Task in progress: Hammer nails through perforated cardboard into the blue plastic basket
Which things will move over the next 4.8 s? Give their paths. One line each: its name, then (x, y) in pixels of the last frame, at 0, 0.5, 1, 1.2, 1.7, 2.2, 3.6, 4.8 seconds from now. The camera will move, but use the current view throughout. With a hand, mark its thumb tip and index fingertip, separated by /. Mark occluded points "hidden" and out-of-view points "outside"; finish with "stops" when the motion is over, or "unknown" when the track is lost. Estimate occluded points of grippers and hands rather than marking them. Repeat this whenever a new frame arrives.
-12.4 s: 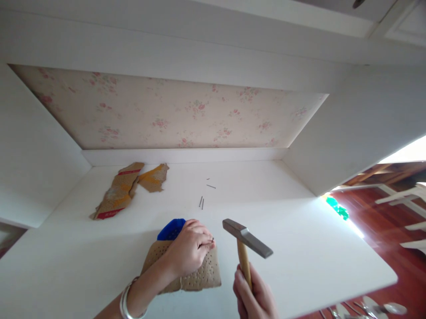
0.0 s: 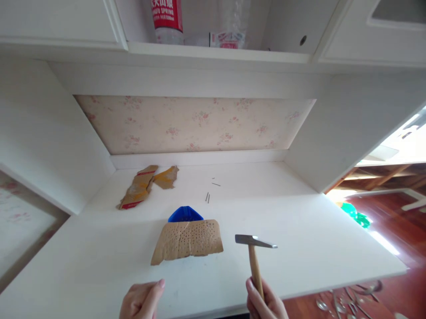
hammer with wooden handle: (254, 262) (249, 244) (244, 229) (236, 221) (241, 219) (243, 221) (239, 210) (238, 206)
perforated cardboard sheet: (188, 240) (188, 240) (188, 240) (190, 241) (195, 225) (198, 230) stops

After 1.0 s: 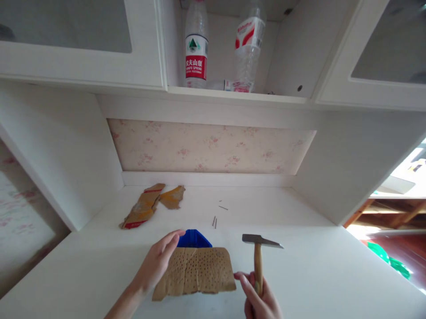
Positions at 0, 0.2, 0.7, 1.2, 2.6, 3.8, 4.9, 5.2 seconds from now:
hammer with wooden handle: (258, 261) (249, 251) (254, 249) (256, 251) (250, 238) (248, 233) (244, 237) (243, 238)
perforated cardboard sheet: (196, 270) (197, 272) (203, 253) (206, 260) stops
thin metal nail: (216, 223) (216, 223) (216, 223) (216, 223) (216, 223) hidden (199, 228) (198, 229)
left hand: (177, 237)/(184, 232) (181, 237)/(186, 230) (185, 254)/(181, 232) (187, 252)/(186, 235) (210, 221)/(205, 227) unknown
right hand: (241, 274)/(245, 281) (234, 264)/(240, 271) (236, 255)/(243, 261) (239, 256)/(247, 267) (241, 230)/(246, 240) (238, 231)/(243, 240) (234, 236)/(239, 243) (233, 237)/(239, 243)

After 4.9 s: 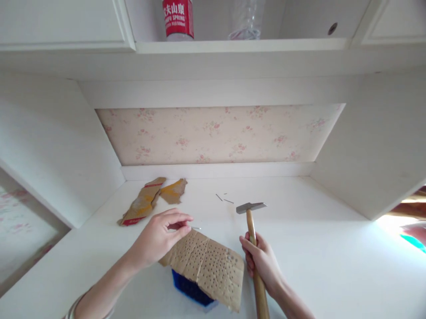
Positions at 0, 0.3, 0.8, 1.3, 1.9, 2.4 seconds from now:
left hand: (189, 225)/(194, 223) (191, 227)/(194, 218) (194, 237)/(205, 232) (193, 227)/(195, 228) (190, 232)/(193, 228) (193, 234)/(196, 231)

